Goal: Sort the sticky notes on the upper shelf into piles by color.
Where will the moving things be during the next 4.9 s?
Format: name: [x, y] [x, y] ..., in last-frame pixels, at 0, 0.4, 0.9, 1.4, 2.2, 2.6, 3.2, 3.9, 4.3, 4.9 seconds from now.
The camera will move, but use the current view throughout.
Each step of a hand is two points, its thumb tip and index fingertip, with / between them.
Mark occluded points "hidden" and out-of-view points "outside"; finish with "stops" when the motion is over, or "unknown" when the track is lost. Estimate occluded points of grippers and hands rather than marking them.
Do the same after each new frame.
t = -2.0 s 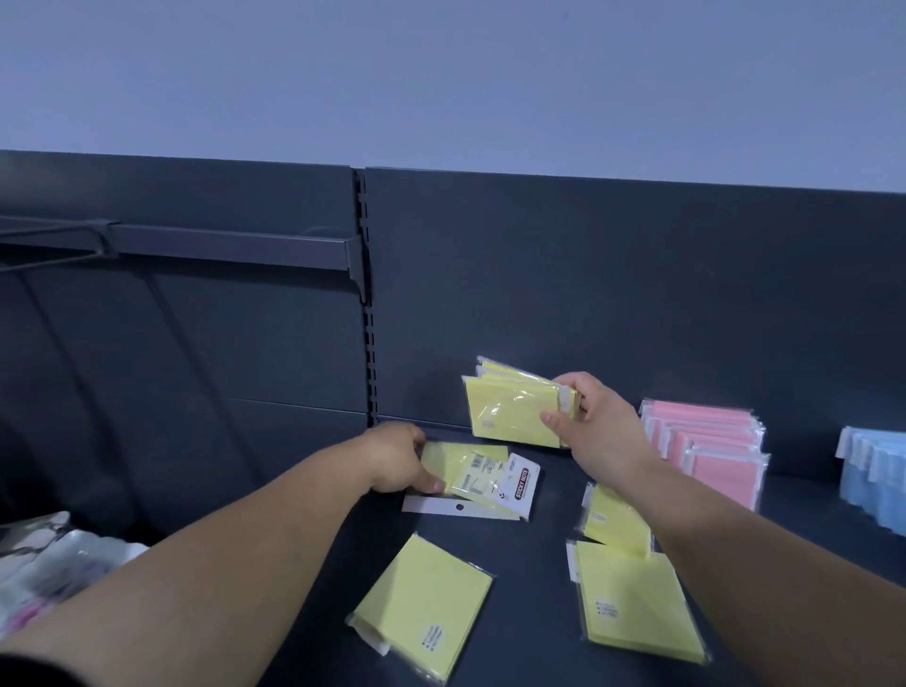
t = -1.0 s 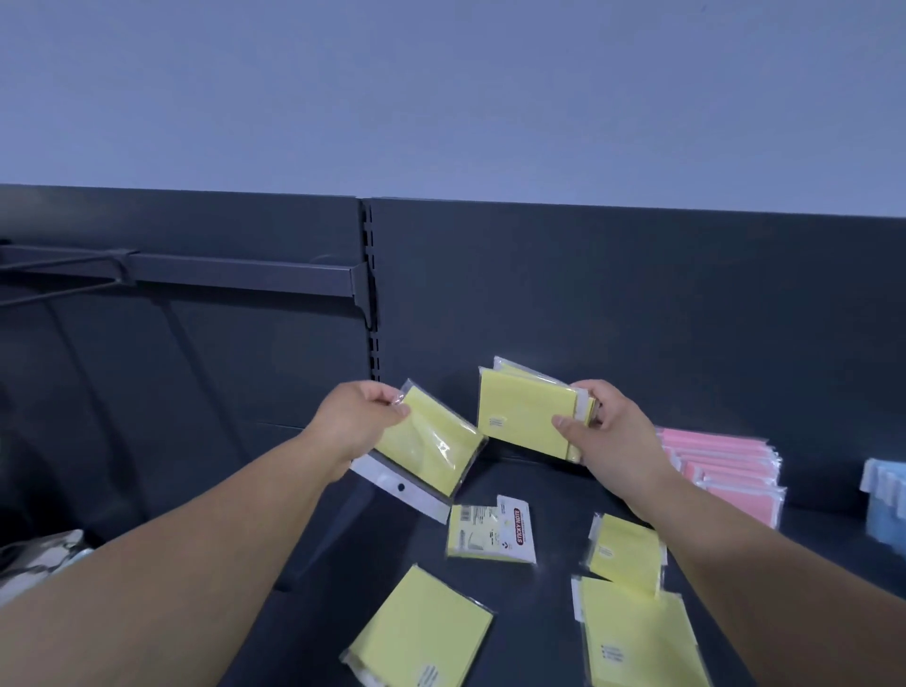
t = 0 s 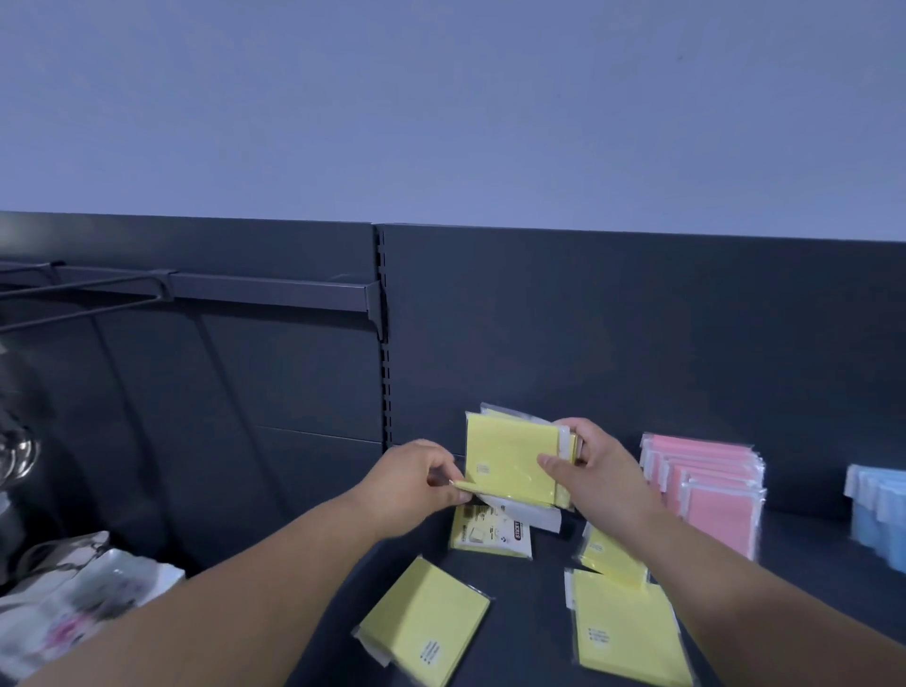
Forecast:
bunch of yellow sticky note packs: [517, 455] [547, 435] [534, 458] [533, 454] [477, 442] [472, 451] stops
wide yellow sticky note pack: [503, 500] [470, 424] [497, 486] [495, 477] [467, 465] [464, 467] [461, 459] stops
left hand: [469, 489]/[463, 486] [450, 431]/[449, 441] [494, 471]/[512, 455] [473, 440]/[458, 428] [456, 440]/[435, 394] [461, 461]/[431, 403] [461, 462]/[433, 421] [451, 446]/[426, 405] [458, 444]/[421, 396] [456, 438]/[415, 398]
right hand: [541, 450]/[546, 429] [561, 432]/[582, 422] [538, 452]/[542, 444] [538, 443]/[526, 439] [492, 468]/[505, 417] [488, 461]/[495, 437] [481, 471]/[502, 423] [490, 450]/[504, 446] [487, 449]/[519, 430] [489, 464]/[514, 425]

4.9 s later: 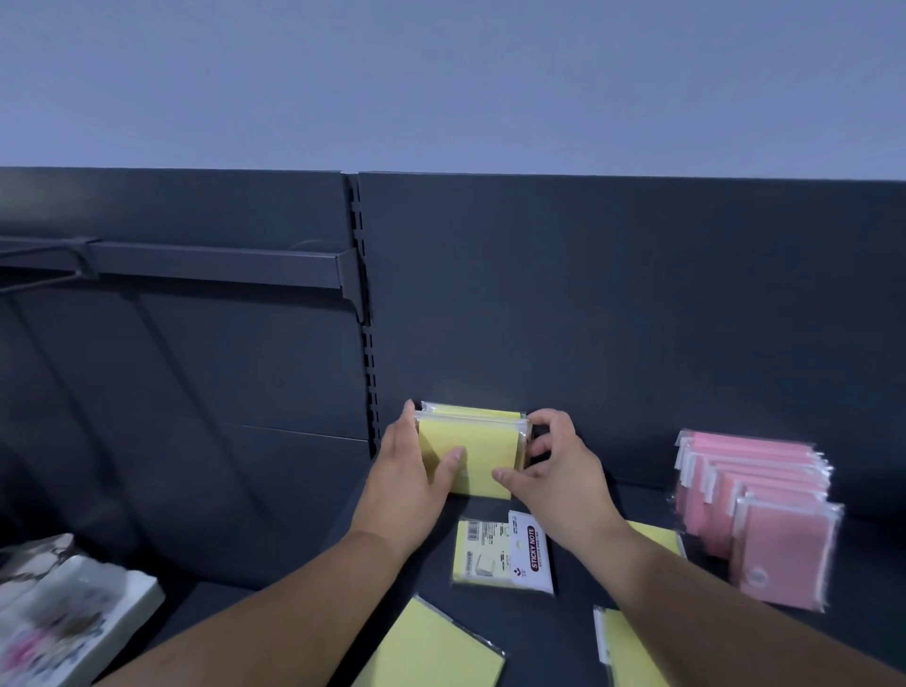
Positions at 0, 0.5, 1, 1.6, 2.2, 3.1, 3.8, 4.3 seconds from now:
small yellow sticky note pack: [503, 552] [503, 552] [503, 552] [503, 552] [518, 550] [591, 587] [557, 632] [557, 632]
square yellow sticky note pack: [430, 650] [430, 650] [430, 650] [430, 650] [430, 650] [430, 650] [488, 678] [603, 670]
square yellow sticky note pack: [626, 650] [626, 650] [626, 650] [653, 648] [622, 639] [656, 582] [637, 647] [648, 592]
left hand: [457, 441]/[405, 391] [451, 436]/[387, 388] [594, 579]/[569, 519] outside/[603, 583] [574, 615]/[542, 527] [556, 549]/[580, 563] [503, 673]/[470, 592] [647, 667]/[510, 510]
right hand: [496, 469]/[525, 423] [523, 460]/[543, 425] [624, 553]/[619, 498] [652, 655]/[641, 596] [644, 641]/[642, 611] [715, 589]/[699, 589] outside/[671, 619] [718, 609]/[694, 579]

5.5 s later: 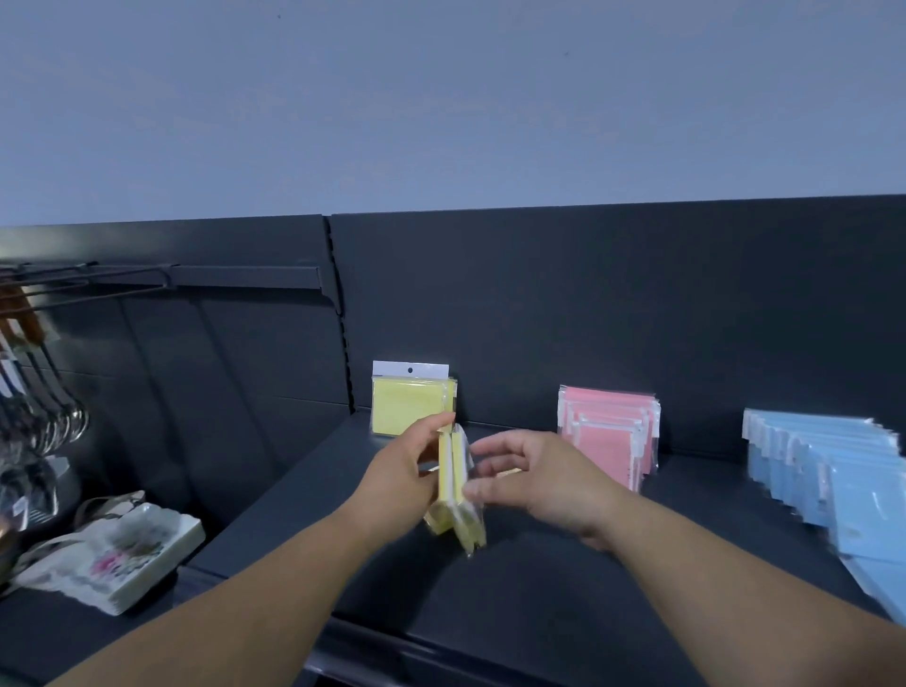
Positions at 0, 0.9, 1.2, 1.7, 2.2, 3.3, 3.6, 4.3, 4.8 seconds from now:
bunch of yellow sticky note packs: [415, 398] [415, 398] [415, 398] [418, 388] [417, 384] stops
wide yellow sticky note pack: [411, 407] [411, 407] [411, 407] [419, 396] [417, 395] [408, 386] stops
small yellow sticky note pack: [439, 520] [439, 520] [439, 520] [439, 520] [439, 520] [439, 520] [439, 520] [443, 498] [431, 468]
square yellow sticky note pack: [447, 477] [391, 414] [396, 415] [394, 413] [392, 413] [403, 408] [402, 410] [405, 396] [405, 396]
square yellow sticky note pack: [463, 489] [392, 422] [397, 423] [392, 420] [389, 419] [401, 414] [399, 415] [401, 401] [401, 401]
small yellow sticky note pack: [507, 457] [507, 457] [507, 457] [507, 457] [507, 457] [507, 457] [505, 464] [501, 482] [498, 475]
left hand: [452, 475]/[455, 411] [385, 416]/[384, 381] [392, 435]/[378, 384] [392, 435]/[386, 373] [390, 434]/[383, 374] [406, 409]/[375, 378] [405, 409]/[365, 373] [440, 523]/[420, 488] [420, 467]/[424, 444]
right hand: [458, 490]/[466, 452] [415, 426]/[422, 392] [414, 429]/[426, 372] [409, 428]/[427, 378] [408, 424]/[428, 387] [415, 403]/[441, 408] [425, 404]/[457, 394] [488, 485]/[494, 435] [488, 464]/[486, 421]

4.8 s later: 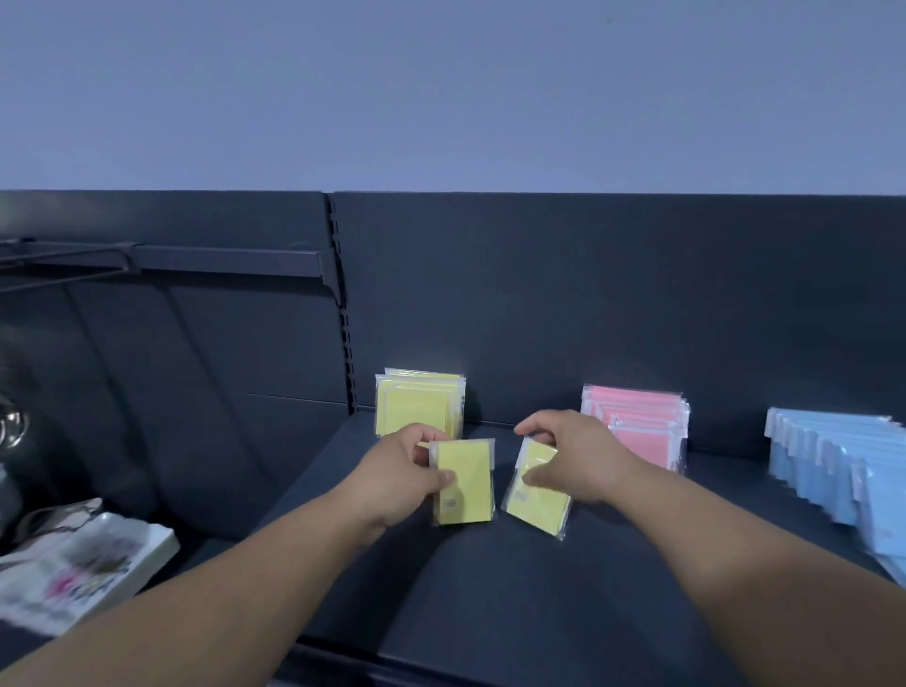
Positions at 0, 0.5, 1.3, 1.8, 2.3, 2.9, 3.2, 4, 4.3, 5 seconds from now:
small yellow sticky note pack: [463, 482] [465, 500] [421, 433] [420, 432] [418, 427] [421, 428] [413, 430] [403, 431] stops
small yellow sticky note pack: [539, 489] [468, 494] [404, 419] [405, 418] [409, 417] [416, 420] [413, 424] stops
small blue sticky note pack: [895, 569] [895, 569] [895, 569] [895, 569] [895, 569] [895, 569] [895, 569] [895, 569] outside [889, 530]
left hand: [449, 480]/[452, 454] [465, 488]/[459, 457] [413, 450]/[370, 390] [427, 450]/[400, 385] [427, 441]/[382, 376] [429, 441]/[377, 376] [420, 425]/[363, 361] [829, 532]/[793, 447] outside outside
right hand: [521, 474]/[514, 426] [443, 457]/[455, 432] [429, 454]/[451, 417] [427, 451]/[460, 390] [415, 448]/[462, 384] [412, 457]/[459, 385] [418, 461]/[469, 391] outside outside outside

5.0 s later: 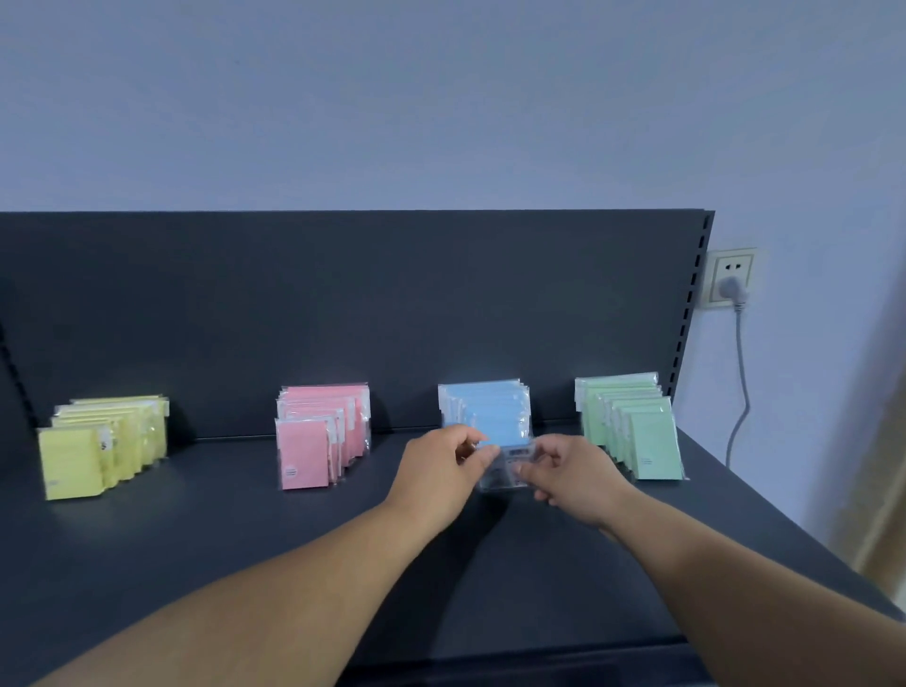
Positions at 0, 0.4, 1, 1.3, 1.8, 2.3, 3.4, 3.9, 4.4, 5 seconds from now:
small blue sticky note pack: [504, 466] [503, 463] [497, 442] [501, 438] [491, 467] [492, 466] [486, 466] [496, 459] [490, 448] [487, 449]
left hand: [492, 444]/[488, 444] [483, 442]/[481, 443] [489, 420]/[487, 415] [490, 437]/[486, 429] [486, 464]/[476, 452] [489, 486]/[463, 432] [478, 448]/[477, 454] [498, 466]/[442, 418] [502, 462]/[442, 395] [488, 440]/[449, 386]
right hand: [508, 467]/[521, 471] [503, 484]/[511, 462] [503, 454]/[508, 437] [519, 436]/[512, 418] [509, 468]/[513, 460] [506, 472]/[527, 445] [525, 472]/[542, 449] [511, 488]/[538, 422] [494, 477]/[535, 386] [490, 475]/[522, 389]

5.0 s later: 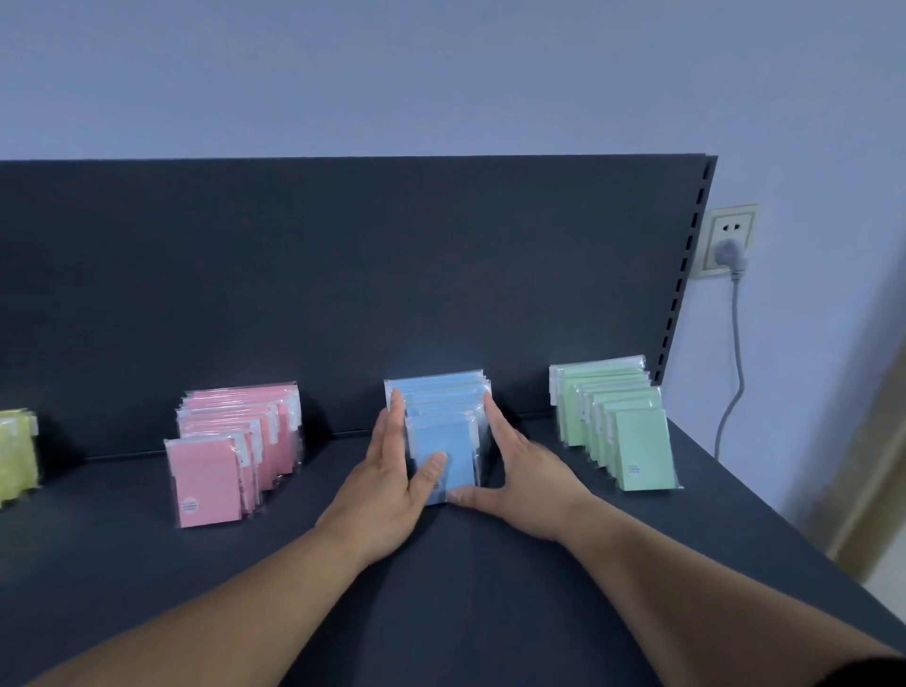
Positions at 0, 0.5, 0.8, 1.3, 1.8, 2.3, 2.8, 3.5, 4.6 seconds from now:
small blue sticky note pack: [442, 460] [441, 468] [456, 478] stops
left hand: [442, 452]/[393, 386] [459, 469]/[387, 383] [462, 512]/[381, 385] [473, 514]/[391, 378] [608, 463]/[550, 370] [648, 453]/[562, 392] [648, 457]/[567, 385] [641, 464]/[571, 344] [628, 437]/[537, 352]
right hand: [445, 495]/[485, 383] [449, 508]/[506, 388] [477, 528]/[532, 409] [558, 474]/[570, 365] [647, 485]/[662, 361] [626, 476]/[628, 382] [639, 468]/[624, 380] [637, 358]/[627, 368] [620, 396]/[622, 390]

